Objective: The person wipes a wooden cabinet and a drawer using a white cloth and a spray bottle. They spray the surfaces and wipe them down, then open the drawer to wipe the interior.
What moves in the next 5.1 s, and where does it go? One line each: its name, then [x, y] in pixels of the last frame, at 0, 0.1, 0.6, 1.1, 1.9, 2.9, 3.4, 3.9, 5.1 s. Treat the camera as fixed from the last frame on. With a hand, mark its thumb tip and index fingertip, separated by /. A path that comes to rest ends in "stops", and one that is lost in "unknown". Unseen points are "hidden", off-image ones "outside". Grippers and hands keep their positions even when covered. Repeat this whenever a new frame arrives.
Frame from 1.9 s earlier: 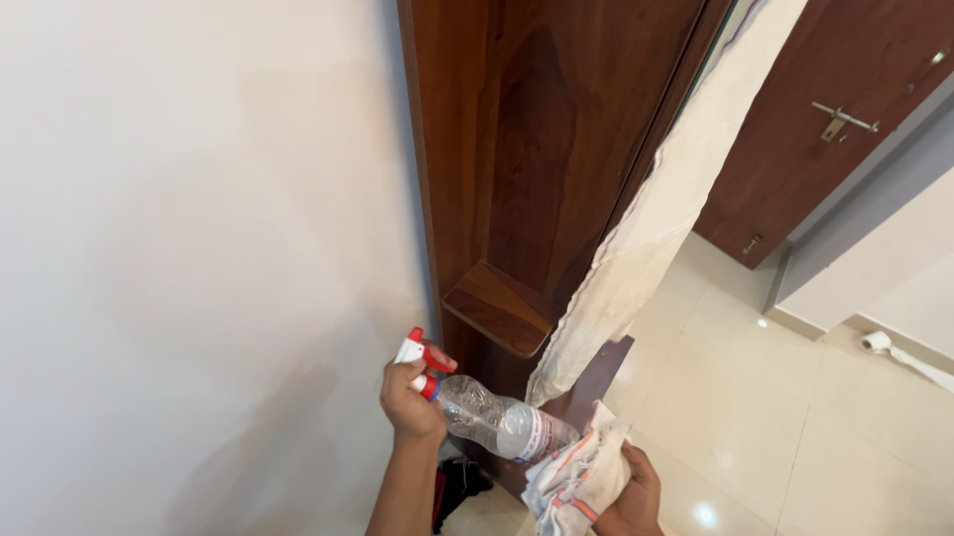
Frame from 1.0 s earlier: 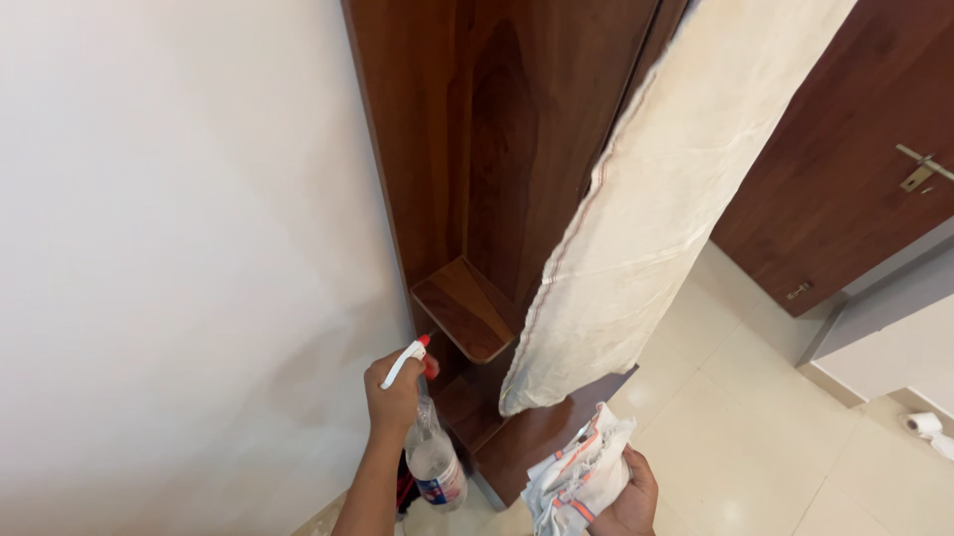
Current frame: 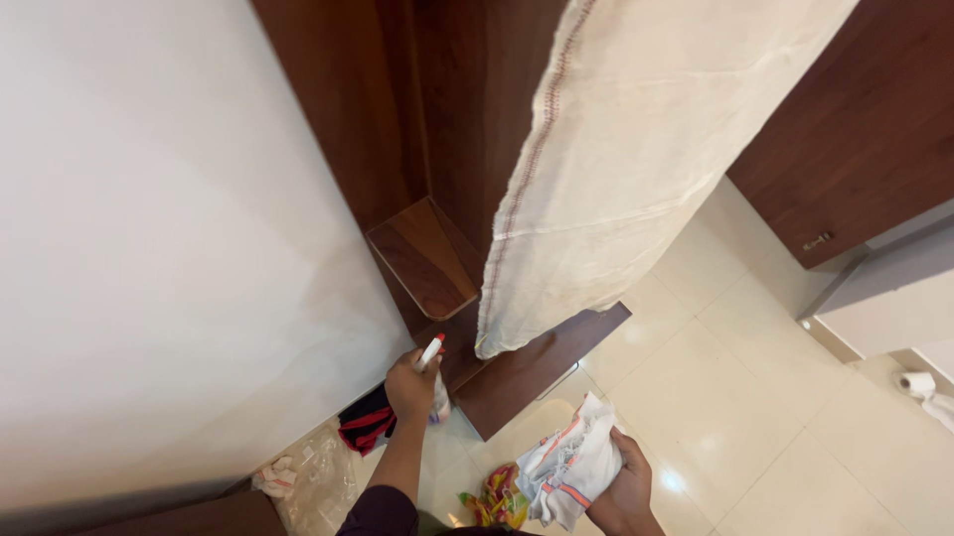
clear spray bottle with red and white trigger: [437, 393] [439, 380] [450, 357] [494, 372] [538, 331] stops
white cloth with orange stripes: [569, 462] [571, 464] [574, 468] [563, 473] [583, 407] [574, 229] [558, 223] [561, 225] [564, 210]
left hand: [438, 357]/[426, 351] [434, 359]/[423, 352] [450, 347]/[447, 345] [490, 375]/[490, 358] [576, 416]/[586, 376] [612, 282]/[617, 239] [577, 265]/[586, 217] [579, 265]/[588, 220] [569, 241]/[591, 208]
right hand: [614, 429]/[583, 406] [615, 433]/[581, 414] [629, 443]/[597, 420] [620, 468]/[594, 439] [625, 401]/[602, 373] [601, 353]/[610, 302] [549, 321]/[591, 257] [547, 322]/[595, 259] [552, 320]/[592, 272]

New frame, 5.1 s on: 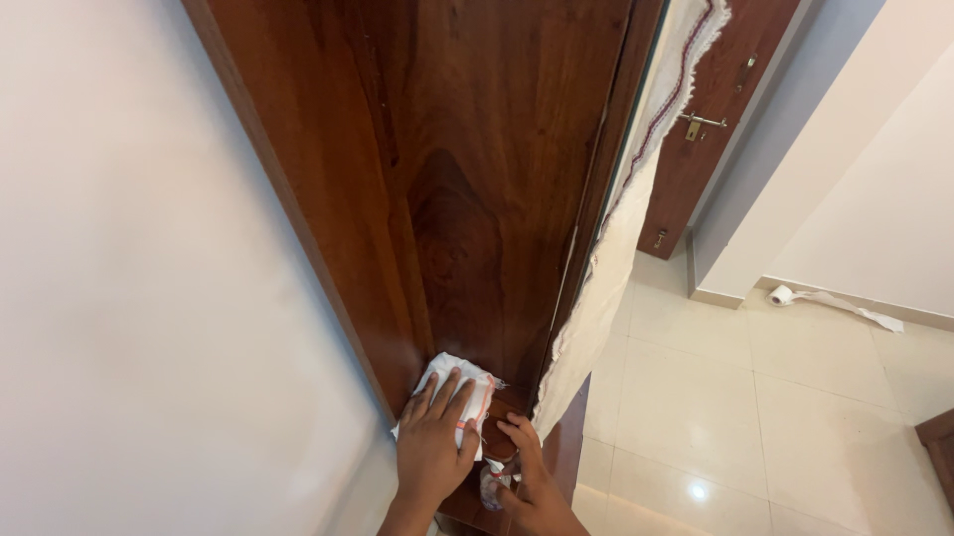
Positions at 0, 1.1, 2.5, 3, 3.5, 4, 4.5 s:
white cloth with orange stripes: [449, 399] [451, 393] [447, 389] [452, 376] [460, 394] [401, 362] [389, 328]
left hand: [469, 423]/[467, 382] [470, 417]/[469, 375] [467, 414]/[467, 371] [484, 406]/[477, 365] [476, 413]/[475, 378] [419, 368]/[385, 358] [437, 294]/[402, 259]
right hand: [501, 491]/[503, 425] [496, 474]/[504, 417] [496, 469]/[505, 415] [497, 462]/[501, 402] [517, 460]/[501, 413] [519, 416]/[502, 387] [506, 431]/[484, 418]

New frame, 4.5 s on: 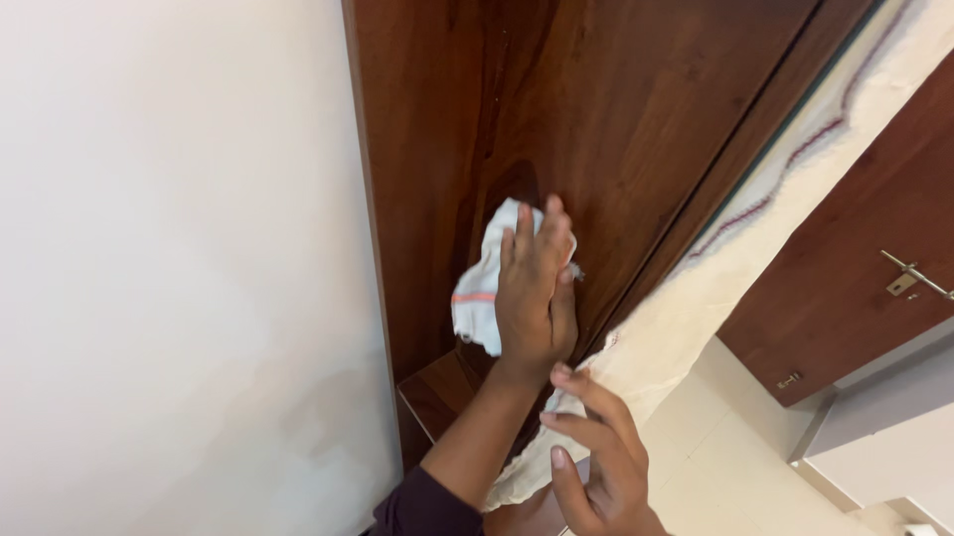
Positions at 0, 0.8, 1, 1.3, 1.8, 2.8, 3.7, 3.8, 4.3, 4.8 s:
white cloth with orange stripes: [507, 278] [609, 364] [599, 271] [666, 250] [906, 100] [658, 92] [500, 339] [495, 339] [496, 387] [380, 495]
left hand: [567, 274]/[558, 222] [637, 407]/[645, 372] [629, 313]/[623, 261] [683, 307]/[715, 251] [913, 225]/outside [678, 143]/[688, 52] [519, 360]/[513, 324] [508, 359]/[508, 327] [490, 374]/[479, 346] [339, 504]/[338, 465]
right hand: [563, 438]/[551, 413] [693, 368]/[704, 360] [699, 359]/[716, 343] [708, 359]/[756, 347] [691, 366]/[751, 343] [670, 347]/[698, 343] [582, 320]/[598, 315] [582, 321]/[595, 315] [574, 339]/[585, 332] [392, 506]/[401, 436]

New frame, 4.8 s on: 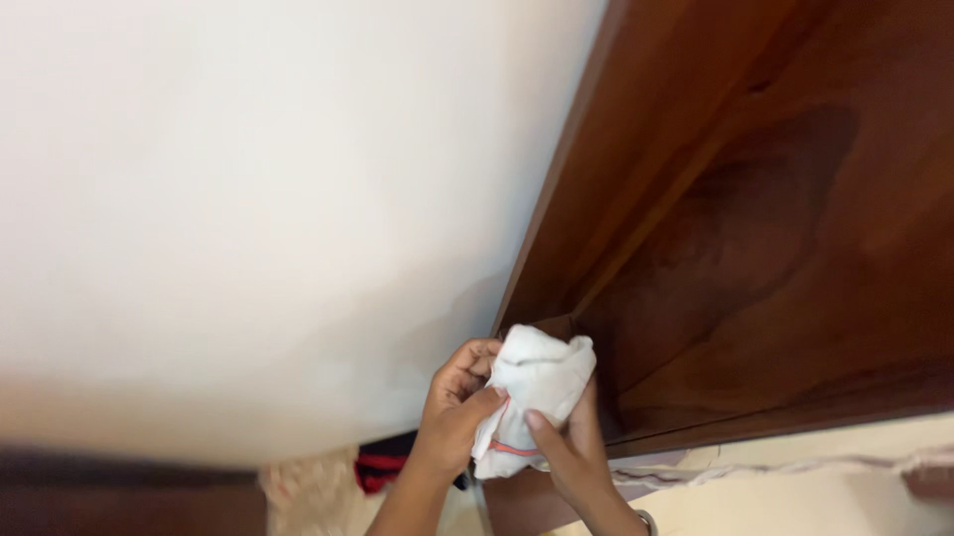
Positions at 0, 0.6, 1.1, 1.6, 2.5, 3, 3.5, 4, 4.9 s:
clear spray bottle with red and white trigger: hidden hidden hidden [442, 446] outside outside outside outside outside
white cloth with orange stripes: [532, 399] [437, 394] [442, 427] outside outside outside outside [699, 485] [562, 479]
left hand: [500, 386]/[509, 351] [381, 452]/[388, 443] [457, 449]/[444, 426] [460, 458]/[442, 393] [430, 523]/[408, 480] outside outside outside [524, 524]/[525, 529]
right hand: [535, 415]/[563, 357] [448, 396]/[440, 376] [455, 440]/[448, 411] outside/[475, 527] outside outside outside/[645, 514] [714, 484]/[690, 455] [563, 470]/[551, 461]

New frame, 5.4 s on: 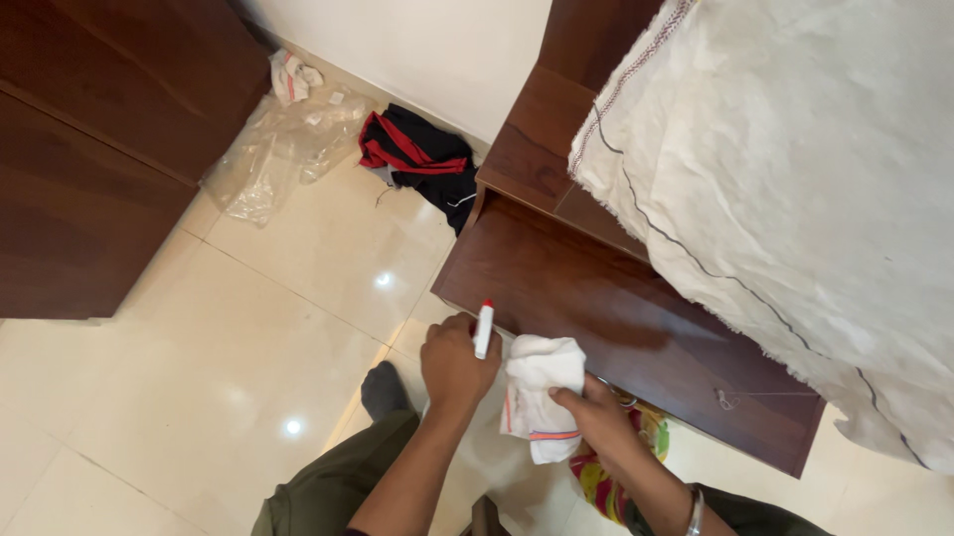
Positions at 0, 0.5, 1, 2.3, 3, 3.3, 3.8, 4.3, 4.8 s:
clear spray bottle with red and white trigger: [459, 402] [461, 415] [476, 412] [457, 397] [489, 120] [475, 85] [507, 71] [472, 85] [472, 85]
white cloth with orange stripes: [541, 395] [561, 418] [553, 454] [561, 351] [562, 342] [556, 337] [484, 312] [482, 315] [494, 304]
left hand: [491, 334]/[477, 334] [546, 372]/[532, 368] [578, 405]/[569, 398] [488, 302]/[475, 285] outside [533, 27]/outside [555, 54]/outside [446, 149]/[383, 107] [500, 311]/[485, 271]
right hand: [554, 391]/[546, 378] [565, 412]/[557, 403] [557, 438]/[567, 439] [577, 358]/[565, 346] [584, 353]/[571, 339] [571, 345]/[557, 332] [488, 320]/[476, 308] [502, 308]/[488, 299] [553, 371]/[558, 341]

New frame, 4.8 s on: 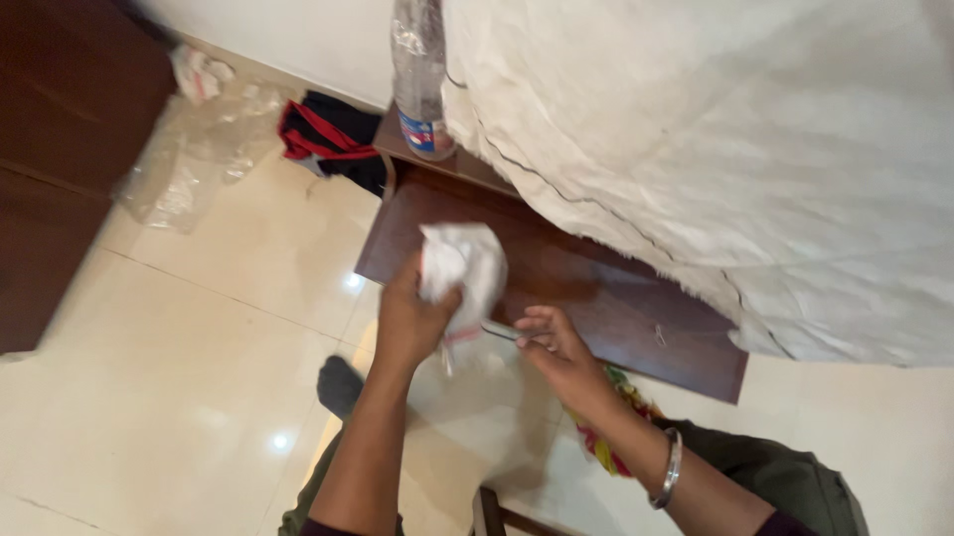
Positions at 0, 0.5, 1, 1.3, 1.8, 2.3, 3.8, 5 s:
white cloth with orange stripes: [462, 283] [485, 269] [479, 271] [462, 254] [471, 269] [466, 268] [518, 273] [459, 239]
left hand: [467, 289]/[452, 253] [491, 297]/[483, 269] [485, 282]/[477, 239] [476, 264]/[462, 213] [472, 316]/[458, 279] [465, 364]/[454, 332] [445, 352]/[436, 325] [455, 347]/[440, 321]
right hand: [523, 342]/[526, 315] [540, 349]/[539, 322] [536, 355]/[533, 324] [540, 356]/[539, 324] [482, 339]/[484, 306] [456, 266]/[486, 230] [502, 280]/[521, 246] [450, 261]/[442, 218]

